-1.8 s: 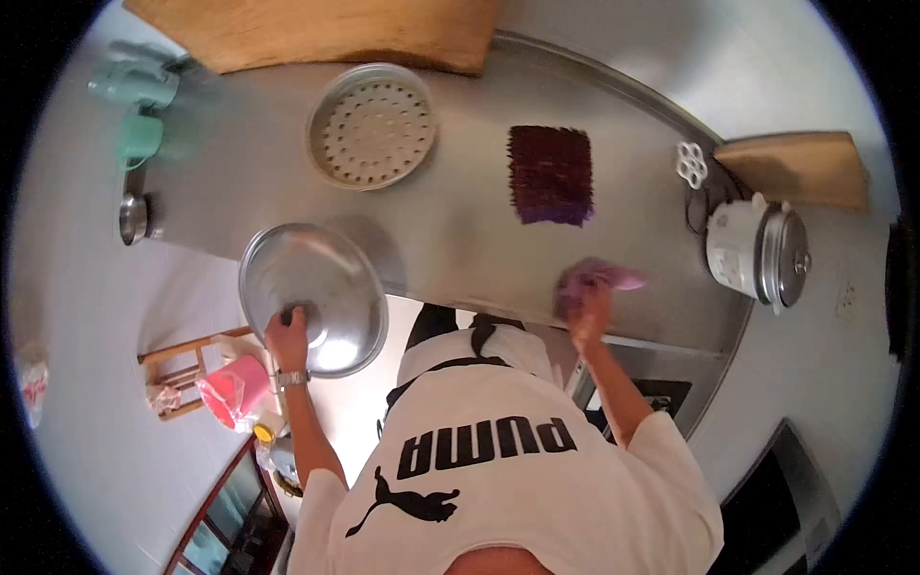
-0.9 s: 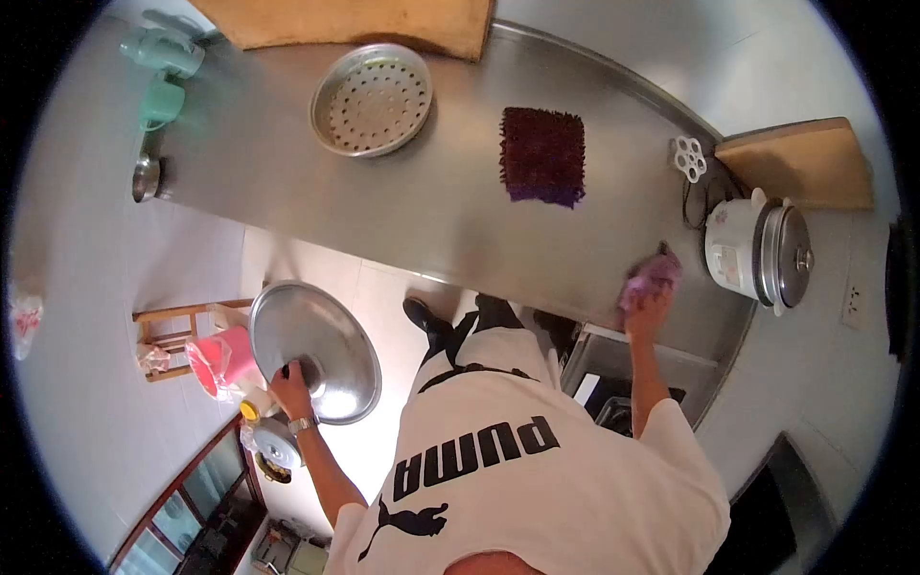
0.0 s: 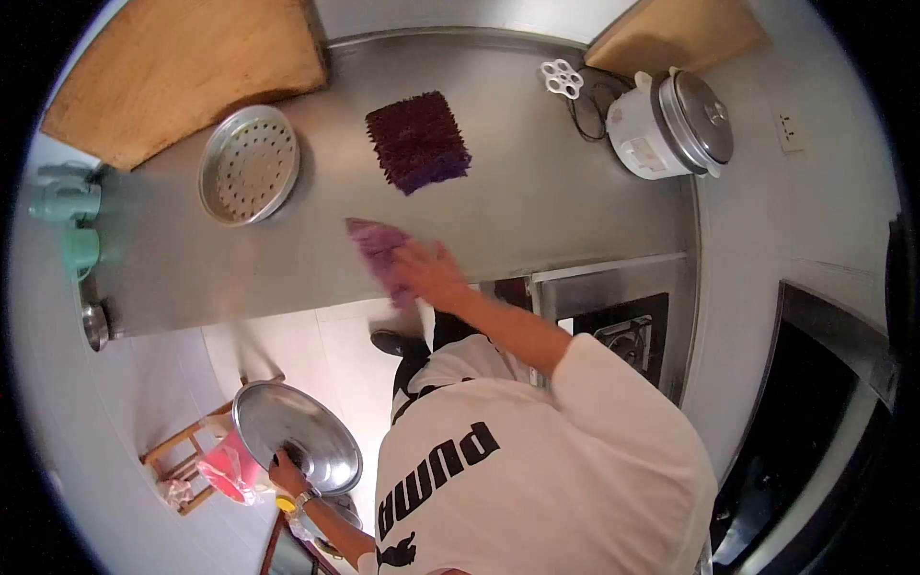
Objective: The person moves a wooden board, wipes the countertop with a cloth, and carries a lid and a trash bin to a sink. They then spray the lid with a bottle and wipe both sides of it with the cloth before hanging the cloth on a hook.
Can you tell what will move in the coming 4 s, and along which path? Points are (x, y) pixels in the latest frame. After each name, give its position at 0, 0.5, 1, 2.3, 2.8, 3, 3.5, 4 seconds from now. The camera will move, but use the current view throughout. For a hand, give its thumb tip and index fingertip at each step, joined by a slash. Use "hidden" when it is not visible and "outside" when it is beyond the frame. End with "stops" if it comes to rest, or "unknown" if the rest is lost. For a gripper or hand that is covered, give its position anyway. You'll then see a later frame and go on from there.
large metal pot lid: (298, 438) (292, 400) (302, 438) (395, 568) outside outside outside outside
light purple cleaning cloth: (381, 253) (614, 227) (569, 293) (261, 447) (266, 498) (269, 495) (270, 488) (256, 469)
pink trash bin with plastic liner: (234, 467) (234, 467) (234, 467) (234, 467) (234, 467) (234, 467) (228, 464) (226, 438)
left hand: (277, 444)/(280, 450) (272, 409)/(272, 415) (291, 448)/(297, 459) (396, 574)/(406, 569) outside outside outside outside
right hand: (415, 280)/(400, 260) (603, 232)/(606, 222) (560, 309)/(569, 291) (241, 444)/(248, 447) (251, 501)/(261, 502) (250, 496)/(260, 496) (245, 486)/(253, 485) (240, 465)/(245, 471)

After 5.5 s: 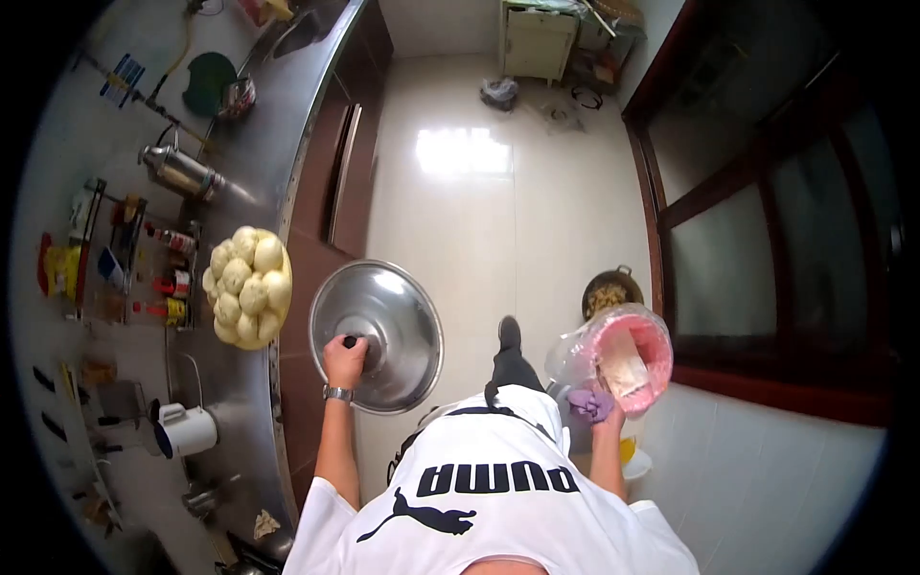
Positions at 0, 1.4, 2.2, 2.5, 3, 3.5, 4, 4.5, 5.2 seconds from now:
large metal pot lid: (375, 336) (322, 50) (316, 24) (323, 31) (325, 33) (319, 28) (333, 23) (318, 25) (294, 22)
light purple cleaning cloth: (588, 404) (501, 84) (448, 28) (454, 42) (464, 69) (475, 87) (465, 50) outside (322, 5)
pink trash bin with plastic liner: (622, 358) (506, 69) (452, 22) (452, 36) (463, 60) (472, 74) (446, 36) stops
left hand: (360, 341)/(354, 350) (309, 46)/(305, 54) (306, 22)/(303, 27) (312, 27)/(310, 31) (317, 26)/(320, 26) (314, 20)/(316, 23) (327, 18)/(326, 21) (319, 23)/(313, 29) (296, 19)/(288, 27)
right hand: (608, 399)/(599, 390) (500, 73)/(497, 76) (453, 19)/(451, 22) (456, 35)/(456, 39) (467, 62)/(466, 66) (479, 79)/(473, 85) (463, 44)/(458, 51) outside (315, 7)/(312, 10)

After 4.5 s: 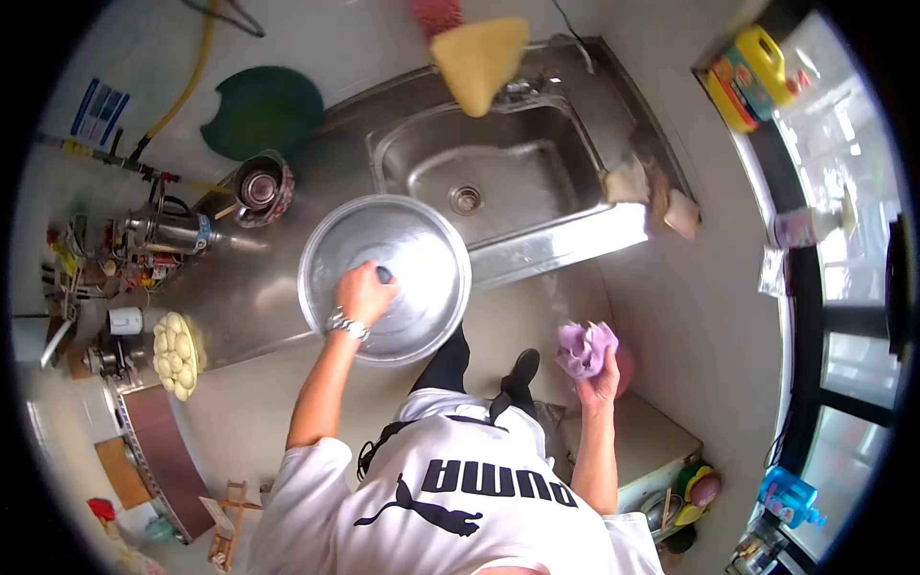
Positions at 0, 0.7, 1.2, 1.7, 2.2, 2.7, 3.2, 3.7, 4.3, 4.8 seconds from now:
large metal pot lid: (384, 279) (380, 199) (387, 131) (401, 162) (412, 182) (415, 191) (425, 202) (430, 198) (424, 199) (418, 197)
light purple cleaning cloth: (584, 349) (471, 226) (485, 103) (538, 139) (547, 173) (541, 146) (545, 172) (547, 187) (507, 140) (460, 91)
left hand: (392, 275)/(374, 268) (374, 212)/(360, 199) (312, 114)/(310, 121) (356, 161)/(365, 177) (368, 182)/(384, 192) (381, 192)/(396, 207) (388, 211)/(399, 231) (391, 210)/(402, 234) (388, 201)/(396, 223) (390, 198)/(399, 222)
right hand: (615, 343)/(601, 323) (461, 206)/(457, 199) (469, 100)/(461, 95) (517, 114)/(520, 123) (544, 141)/(543, 152) (530, 114)/(531, 129) (536, 146)/(533, 158) (539, 163)/(535, 171) (442, 75)/(471, 63) (458, 51)/(474, 54)

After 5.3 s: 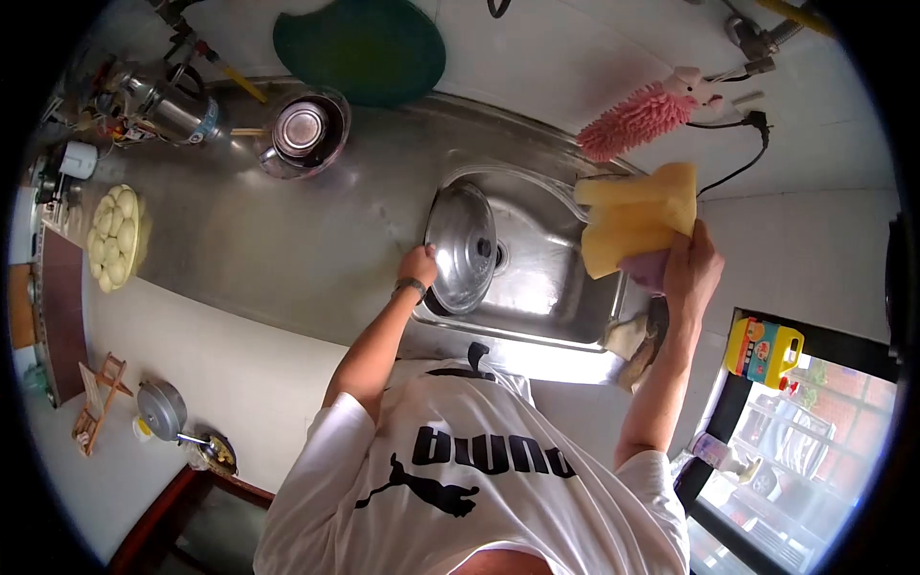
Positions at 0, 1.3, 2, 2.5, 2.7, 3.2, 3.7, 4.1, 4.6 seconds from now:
large metal pot lid: (461, 247) (484, 242) (471, 236) (506, 245) (507, 245) (518, 244) (522, 240) (500, 222) (492, 225)
light purple cleaning cloth: (645, 270) (632, 333) (627, 336) (627, 343) (629, 350) (630, 342) stops
yellow cloth sheet: (634, 217) (615, 295) (607, 302) (611, 312) stops
left hand: (433, 240)/(427, 253) (489, 238)/(480, 240) (481, 234)/(463, 236) (501, 244)/(494, 249) (503, 246)/(493, 246) (491, 240)/(486, 221) (490, 234)/(490, 219) (473, 195)/(474, 190) (463, 192)/(462, 188)
right hand: (683, 230)/(683, 225) (661, 303)/(656, 300) (655, 305)/(648, 300) (658, 314)/(651, 312) (659, 319)/(652, 318) (658, 313)/(652, 308) stops

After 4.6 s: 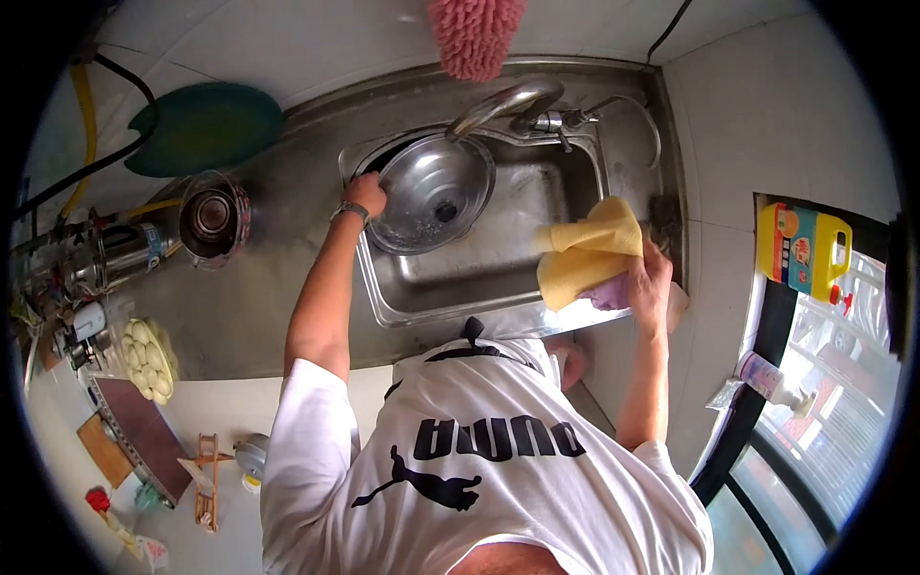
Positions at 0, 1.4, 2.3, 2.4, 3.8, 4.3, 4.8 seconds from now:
large metal pot lid: (430, 194) (461, 218) (439, 212) stops
light purple cleaning cloth: (607, 293) (621, 343) (546, 289) (532, 290) (403, 273) stops
yellow cloth sheet: (588, 252) (591, 289) (516, 275) (502, 275) (231, 429) (299, 334) (265, 319)
left hand: (376, 184)/(376, 178) (410, 238)/(403, 237) (517, 275)/(504, 242) (491, 272)/(487, 245) (207, 445)/(209, 436) (314, 351)/(312, 339) (260, 323)/(261, 316)
right hand: (636, 246)/(626, 241) (634, 285)/(626, 278) (551, 268)/(543, 261) (533, 273)/(528, 264) (247, 399)/(232, 391) (317, 371)/(314, 351) (263, 307)/(252, 296)

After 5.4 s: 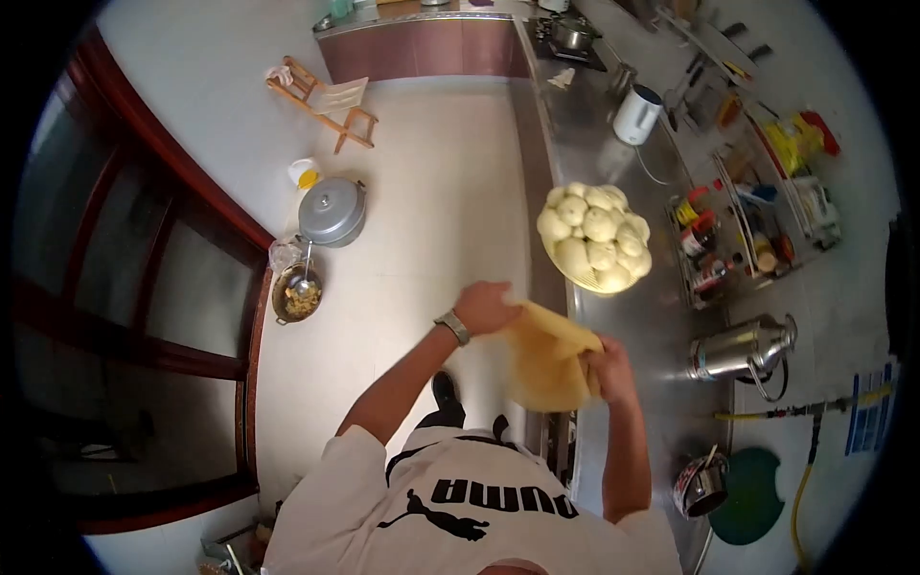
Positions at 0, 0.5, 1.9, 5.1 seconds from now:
yellow cloth sheet: (546, 355) (442, 168) (386, 28) hidden
left hand: (520, 308)/(504, 290) (439, 220)/(467, 237) (379, 22)/(386, 22) unknown
right hand: (583, 352)/(576, 337) (469, 151)/(461, 147) (404, 21)/(392, 34) unknown

